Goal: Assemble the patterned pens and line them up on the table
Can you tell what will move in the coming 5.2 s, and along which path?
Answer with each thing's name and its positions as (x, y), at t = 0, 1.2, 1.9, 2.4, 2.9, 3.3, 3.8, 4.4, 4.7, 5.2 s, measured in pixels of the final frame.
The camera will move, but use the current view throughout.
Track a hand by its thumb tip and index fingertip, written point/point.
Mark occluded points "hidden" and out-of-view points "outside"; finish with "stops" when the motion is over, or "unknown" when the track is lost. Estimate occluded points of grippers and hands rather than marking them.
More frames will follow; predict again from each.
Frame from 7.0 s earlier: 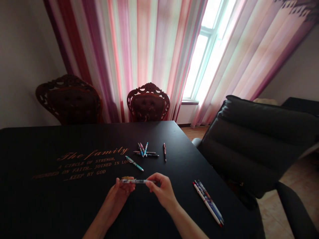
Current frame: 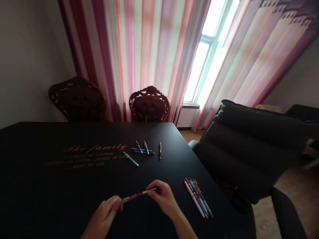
pink patterned pen: (127, 199) (113, 194) (111, 191) stops
clear pen tip section: (149, 191) (161, 178) (146, 188) (156, 191) (154, 195) (140, 192) (139, 193) (139, 196) (161, 188) (159, 188)
left hand: (122, 201)/(121, 214) (110, 201)/(114, 199) (135, 197)/(136, 189) (131, 201)/(134, 197) (130, 200)/(133, 197) (135, 188)/(135, 193) (136, 190)/(135, 194) (143, 198)/(140, 190) (130, 188)/(134, 188) (132, 188)/(133, 191)
right hand: (148, 192)/(148, 190) (162, 179)/(160, 178) (145, 191)/(145, 188) (158, 192)/(156, 191) (161, 197)/(158, 198) (146, 197)/(145, 199) (145, 198)/(143, 200) (144, 201)/(144, 196) (166, 193)/(163, 189) (164, 191)/(161, 190)

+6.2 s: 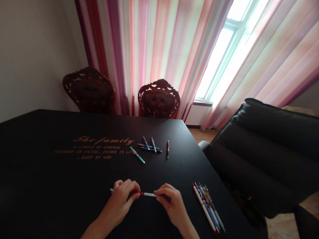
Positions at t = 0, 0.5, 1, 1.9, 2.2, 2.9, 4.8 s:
pink patterned pen: (113, 191) (118, 194) (128, 197) (133, 190) (138, 192) (138, 200) (214, 193)
left hand: (138, 194)/(139, 193) (120, 195)/(120, 195) (132, 197)/(131, 198) (137, 192)/(135, 193) (138, 194)/(136, 194) (117, 172)/(134, 169) unknown
right hand: (157, 196)/(155, 194) (159, 196)/(156, 196) (155, 195)/(153, 193) (156, 189)/(157, 198) (149, 196)/(151, 187) (148, 195)/(149, 195) (157, 149)/(157, 149)

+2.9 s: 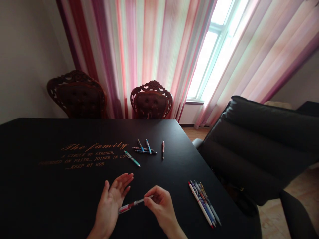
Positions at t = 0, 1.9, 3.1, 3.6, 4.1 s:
pink patterned pen: (130, 206) (202, 190) stops
right hand: (144, 199)/(145, 198) (152, 151)/(152, 151) (142, 99)/(137, 100) (151, 111)/(144, 112) (156, 181)/(156, 185)

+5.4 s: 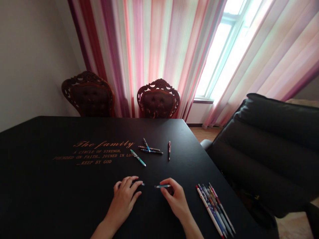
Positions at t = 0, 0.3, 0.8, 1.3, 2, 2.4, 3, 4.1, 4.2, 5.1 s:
blue patterned pen: (134, 185) (120, 186) stops
blue pen grip section: (163, 187) (162, 188) (154, 197) (154, 208) (150, 202) (148, 215) (130, 195) (145, 207) (146, 206) (146, 203)
left hand: (137, 191)/(143, 184) (146, 198)/(149, 183) (155, 212)/(155, 192) (155, 225)/(153, 205) (146, 204)/(148, 202) (146, 212)/(146, 217) (133, 192)/(129, 205) (144, 208)/(143, 208) (144, 208)/(144, 208) (142, 204)/(141, 206)
right hand: (162, 187)/(162, 185) (161, 187)/(159, 186) (154, 197)/(151, 199) (155, 194)/(150, 202) (154, 198)/(155, 213) (153, 211)/(152, 221) (172, 194)/(169, 197) (159, 205)/(157, 209) (156, 206)/(155, 211) (158, 199)/(159, 211)

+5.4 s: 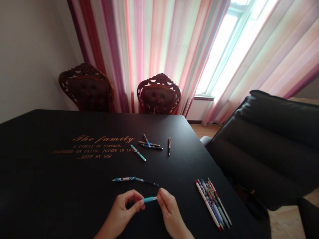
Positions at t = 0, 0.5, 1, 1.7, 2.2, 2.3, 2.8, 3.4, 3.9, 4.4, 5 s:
blue patterned pen: (125, 179) (125, 179) (125, 179) (125, 179) (125, 179) (125, 179) (130, 181) (131, 184) (135, 187) (138, 191) (139, 189)
blue pen grip section: (149, 199) (150, 202) (160, 189) (174, 181) (160, 186) (156, 187) (156, 182) (157, 180) (151, 185) (151, 188) (151, 184)
black ink refill: (147, 183) (147, 183) (147, 183) (162, 179) (154, 188) hidden hidden hidden hidden hidden hidden
left hand: (146, 201)/(144, 204) (148, 204)/(147, 208) (148, 192)/(151, 184) (146, 178)/(147, 180) (148, 184)/(149, 186) (146, 187)/(148, 182) (127, 182)/(128, 181) (130, 185)/(132, 184) (136, 188)/(137, 187) (138, 190)/(139, 189) (138, 189)/(139, 187)
right hand: (159, 196)/(158, 206) (157, 201)/(154, 200) (163, 192)/(162, 190) (178, 183)/(175, 182) (164, 188)/(163, 188) (160, 188)/(159, 188) (159, 183)/(159, 183) (159, 181)/(158, 180) (154, 184)/(153, 191) (155, 184)/(155, 196) (154, 186)/(154, 191)

